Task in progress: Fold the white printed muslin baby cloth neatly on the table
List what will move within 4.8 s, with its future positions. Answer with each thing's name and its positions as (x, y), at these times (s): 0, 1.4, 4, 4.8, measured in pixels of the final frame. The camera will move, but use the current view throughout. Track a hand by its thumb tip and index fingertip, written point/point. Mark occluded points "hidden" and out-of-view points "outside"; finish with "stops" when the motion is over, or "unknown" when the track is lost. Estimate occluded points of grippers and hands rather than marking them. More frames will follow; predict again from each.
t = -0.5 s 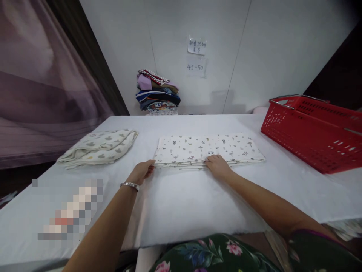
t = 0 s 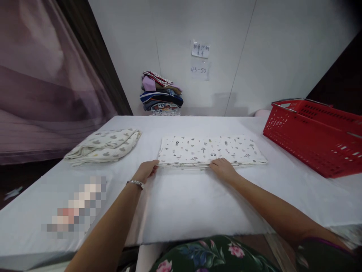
white printed muslin baby cloth: (211, 151) (213, 152) (203, 155) (206, 156)
left hand: (161, 162)/(157, 167) (161, 164)/(159, 171) (153, 163)/(152, 165) (157, 166)/(153, 167)
right hand: (214, 167)/(211, 168) (214, 169)/(210, 170) (259, 156)/(261, 157) (258, 157)/(257, 156)

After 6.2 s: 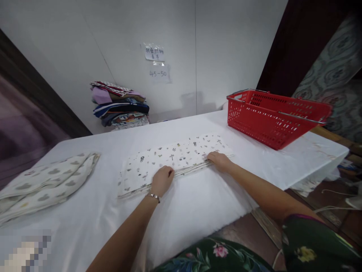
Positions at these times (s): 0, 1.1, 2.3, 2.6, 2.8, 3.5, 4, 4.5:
left hand: (173, 172)/(173, 174) (179, 172)/(177, 175) (179, 169)/(177, 174) (179, 170)/(177, 174) (179, 170)/(179, 170) (182, 173)/(183, 174) (181, 171)/(181, 174) (181, 170)/(181, 173)

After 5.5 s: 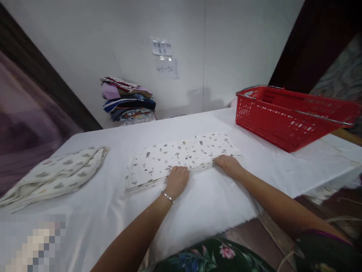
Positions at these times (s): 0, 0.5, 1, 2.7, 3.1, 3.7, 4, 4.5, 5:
white printed muslin baby cloth: (184, 155) (188, 157) (179, 158) (172, 165) (167, 165) (172, 164) (172, 165) (174, 163) (181, 160)
left hand: (187, 174)/(189, 176) (191, 178)/(190, 179) (123, 172)/(126, 170) (131, 168)/(133, 159) (131, 169)/(136, 158) (128, 165)/(133, 160) (129, 165)/(135, 160) (126, 163)/(132, 160) (134, 158)/(136, 159)
right hand: (220, 162)/(214, 161) (197, 172)/(192, 163) (186, 169)/(185, 162) (129, 155)/(139, 156) unknown

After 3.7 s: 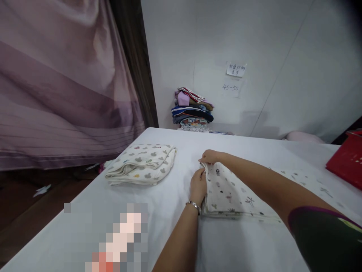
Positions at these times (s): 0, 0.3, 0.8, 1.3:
left hand: (204, 173)/(206, 169) (204, 174)/(207, 170) (203, 171)/(205, 169) (207, 167)/(205, 168)
right hand: (200, 162)/(205, 164) (203, 168)/(204, 166) (209, 163)/(205, 161) (207, 164)/(203, 159)

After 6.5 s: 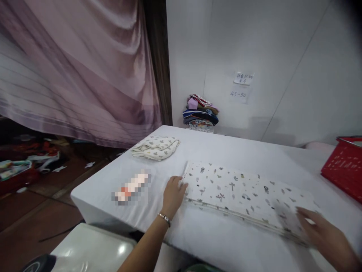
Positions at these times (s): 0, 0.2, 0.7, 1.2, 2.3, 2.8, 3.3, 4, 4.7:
white printed muslin baby cloth: (244, 193) (245, 193) (234, 191) stops
left hand: (185, 184)/(183, 179) (187, 183)/(184, 181) (184, 185)/(183, 187) (184, 183)/(182, 189) (181, 186)/(183, 180) stops

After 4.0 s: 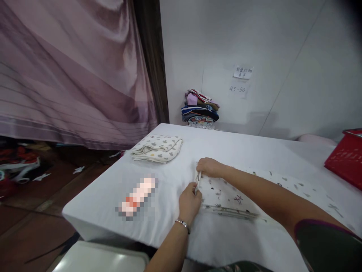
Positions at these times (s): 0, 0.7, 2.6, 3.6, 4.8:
left hand: (197, 192)/(198, 187) (197, 192)/(197, 186) (197, 193)/(196, 184) (199, 193)/(199, 196) (207, 197)/(211, 190)
right hand: (202, 172)/(202, 173) (202, 162)/(200, 162) (202, 172)/(201, 173) (202, 172)/(199, 173) (203, 165)/(198, 163)

